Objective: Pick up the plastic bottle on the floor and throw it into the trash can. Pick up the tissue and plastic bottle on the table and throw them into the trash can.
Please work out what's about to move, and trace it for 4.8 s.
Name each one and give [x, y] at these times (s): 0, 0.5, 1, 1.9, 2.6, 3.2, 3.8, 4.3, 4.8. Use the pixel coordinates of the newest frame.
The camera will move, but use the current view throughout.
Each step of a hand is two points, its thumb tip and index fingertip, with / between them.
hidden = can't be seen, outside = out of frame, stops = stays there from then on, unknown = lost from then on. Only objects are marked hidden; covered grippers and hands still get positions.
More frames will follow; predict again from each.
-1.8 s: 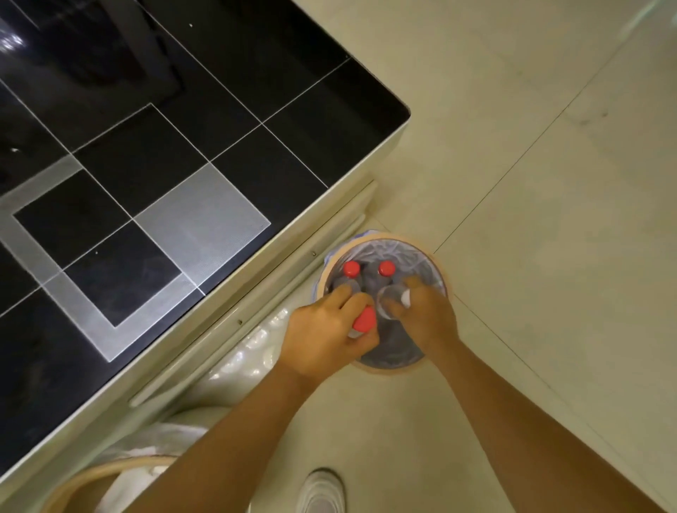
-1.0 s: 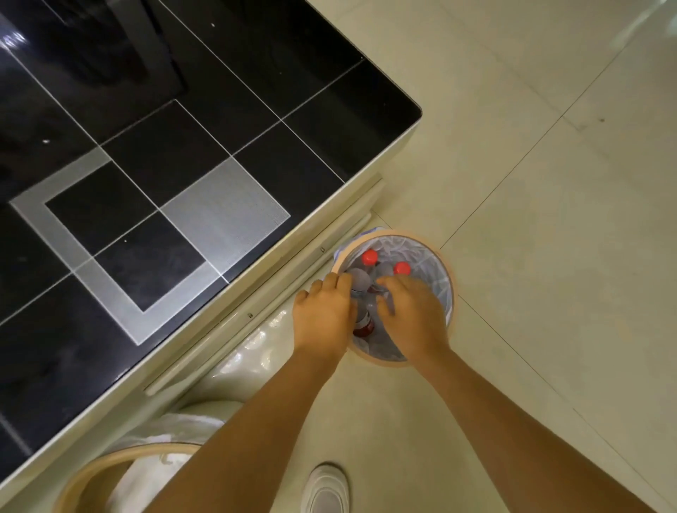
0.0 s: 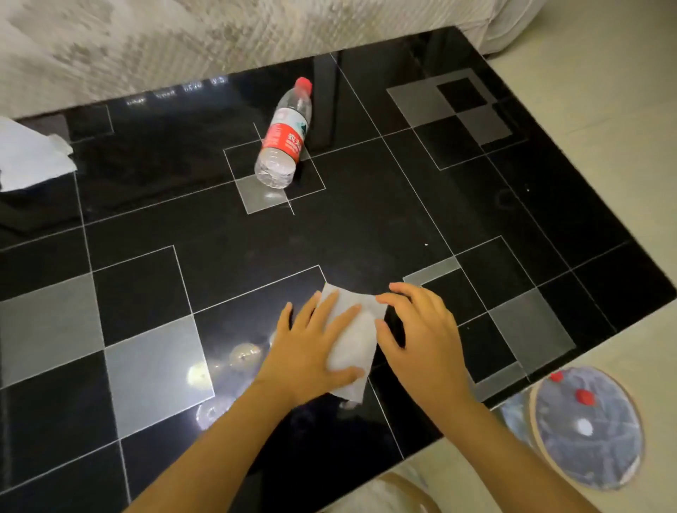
clear plastic bottle with red cap: [285, 135] [285, 135] [282, 132] [329, 298] [561, 443] [614, 439] [577, 433] [571, 451] [571, 451]
white tissue sheet: [350, 336] [293, 261] [248, 217] [250, 343] outside [496, 485] [506, 465] outside outside
left hand: [362, 371]/[354, 302] [304, 274]/[294, 258] [245, 244]/[240, 219] [246, 339]/[253, 330] outside/[395, 512] [493, 487]/[479, 464] [498, 464]/[488, 447] outside/[409, 505] outside
right hand: [381, 320]/[380, 301] [291, 205]/[293, 186] [252, 142]/[296, 112] [303, 368]/[333, 301] [530, 467]/[559, 443] [574, 448]/[612, 427] [573, 447]/[581, 430] [454, 504]/[452, 501] outside

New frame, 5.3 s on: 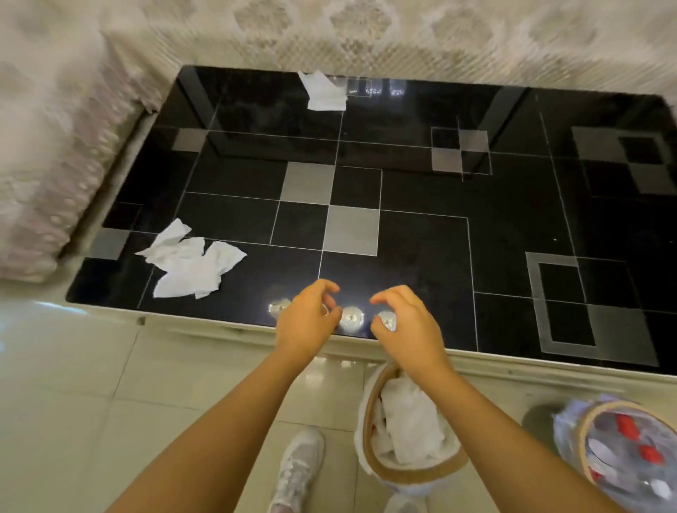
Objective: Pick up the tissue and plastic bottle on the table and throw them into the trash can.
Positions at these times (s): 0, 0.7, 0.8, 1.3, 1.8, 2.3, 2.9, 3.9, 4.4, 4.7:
crumpled white tissue: [169, 244] [169, 244] [191, 250] [218, 272] [218, 255] [232, 256] [278, 129] [289, 137] [288, 127] [306, 166]
white tissue sheet: [199, 271] [199, 271] [203, 277] [215, 304] [223, 291] [240, 277] [305, 139] [303, 111] [310, 125] [328, 185]
flat white tissue sheet: [324, 92] [324, 92] [324, 92] [324, 92] [324, 92] [324, 92] [324, 92] [302, 90] [311, 105] [332, 164]
left hand: [338, 306]/[337, 291] [186, 243]/[165, 208] [191, 256]/[180, 217] [203, 257]/[211, 242] [209, 236]/[209, 230] [224, 238]/[226, 233] [279, 115]/[268, 108] [284, 124]/[280, 125] [295, 124]/[281, 113] [305, 167]/[308, 159]
right hand: [377, 318]/[371, 303] [206, 254]/[212, 240] [197, 254]/[207, 236] [217, 281]/[221, 242] [177, 291]/[223, 261] [241, 254]/[241, 244] [308, 130]/[298, 118] [306, 106]/[303, 98] [307, 124]/[306, 115] [320, 181]/[323, 173]

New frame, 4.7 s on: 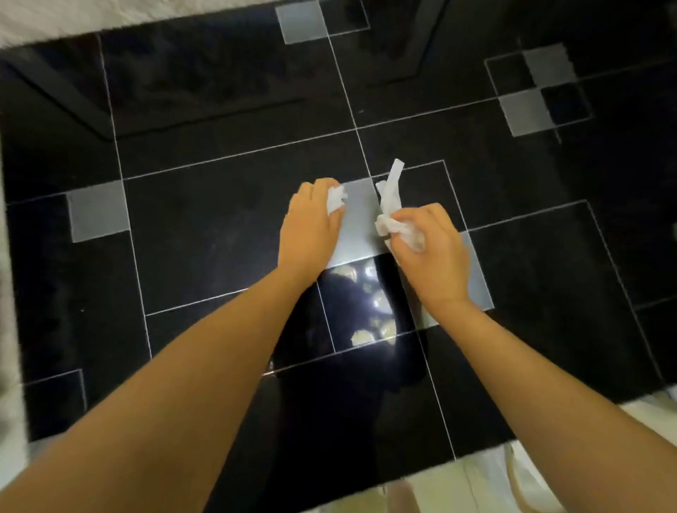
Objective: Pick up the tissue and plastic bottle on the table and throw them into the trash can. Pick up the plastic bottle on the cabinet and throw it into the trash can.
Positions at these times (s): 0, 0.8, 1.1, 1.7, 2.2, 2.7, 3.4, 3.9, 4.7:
crumpled white tissue: [336, 198] [601, 461] [596, 468] hidden hidden hidden hidden hidden hidden
white tissue sheet: [400, 231] [594, 498] [585, 499] hidden hidden hidden hidden hidden hidden
flat white tissue sheet: [390, 190] outside hidden hidden hidden hidden hidden hidden hidden
left hand: [339, 204]/[334, 185] [610, 481]/[596, 431] [607, 490]/[590, 432] outside unknown
right hand: [390, 233]/[390, 218] [600, 491]/[597, 486] [615, 494]/[608, 475] outside unknown

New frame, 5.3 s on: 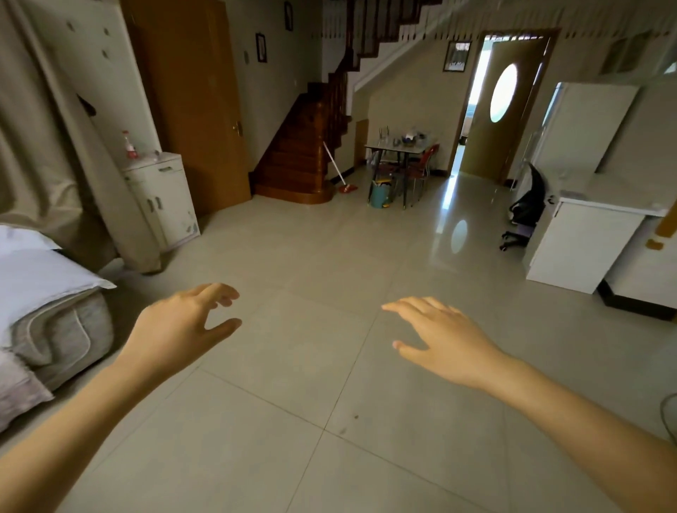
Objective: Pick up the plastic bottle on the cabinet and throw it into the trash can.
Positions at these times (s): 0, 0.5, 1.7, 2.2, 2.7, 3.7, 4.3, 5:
left hand: [243, 325]/[238, 297] [277, 241]/[272, 227] [221, 174]/[216, 168] [180, 160]/[176, 156] [146, 154]/[141, 152] [145, 133]/[140, 131] [141, 144]/[123, 144] [141, 142]/[132, 143]
right hand: [392, 338]/[379, 300] [363, 239]/[357, 219] [260, 167]/[255, 160] [211, 151]/[205, 145] [174, 143]/[168, 138] [165, 132]/[161, 130] [149, 137]/[149, 137] [150, 146]/[149, 144]

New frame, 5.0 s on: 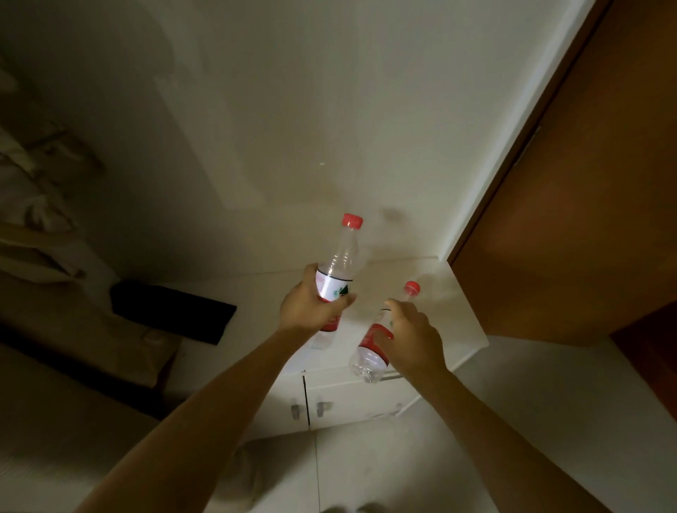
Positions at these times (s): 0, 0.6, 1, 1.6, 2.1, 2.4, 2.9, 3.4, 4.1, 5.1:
clear plastic bottle with red cap: [334, 282] [309, 292] [273, 262] [38, 253] hidden hidden hidden hidden hidden hidden
clear plastic bottle with red cap: [382, 336] [372, 335] [364, 307] [294, 274] [185, 414] outside hidden hidden hidden hidden
left hand: [355, 292]/[327, 272] [328, 293]/[301, 281] [296, 263]/[260, 241] [112, 274]/outside unknown
right hand: [377, 322]/[389, 296] [360, 333]/[380, 289] [344, 304]/[360, 250] [237, 297]/[281, 197] outside/[90, 372] unknown

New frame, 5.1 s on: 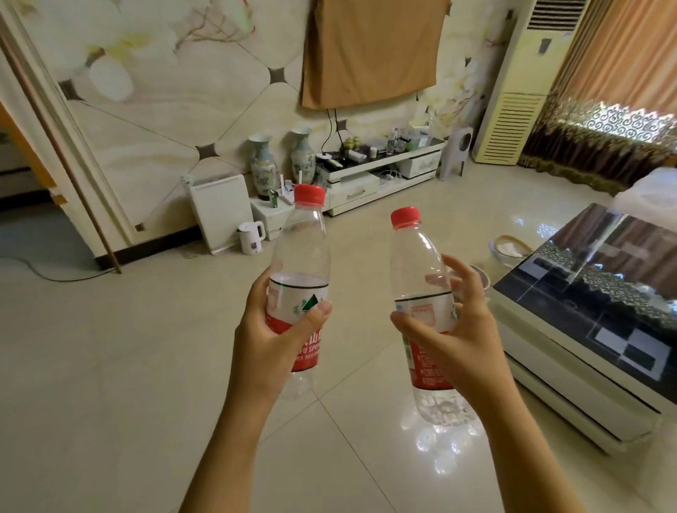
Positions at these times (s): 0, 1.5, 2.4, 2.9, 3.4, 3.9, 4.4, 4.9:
clear plastic bottle with red cap: [299, 291] [383, 125] [459, 128] [498, 150] [512, 177] [495, 223] [480, 260] [481, 265]
clear plastic bottle with red cap: [426, 315] [419, 141] [476, 147] [501, 171] [508, 190] [491, 232] [470, 265] [471, 268]
left hand: [321, 307]/[281, 259] [388, 127]/[381, 120] [459, 132]/[464, 119] [502, 147]/[509, 147] [514, 175]/[524, 176] [496, 221]/[506, 225] [477, 258]/[489, 261] [481, 259]/[487, 263]
right hand: [396, 320]/[439, 252] [409, 138]/[425, 122] [469, 143]/[488, 136] [494, 168]/[515, 169] [504, 186]/[522, 193] [491, 228]/[501, 239] [471, 261]/[476, 272] [467, 266]/[470, 270]

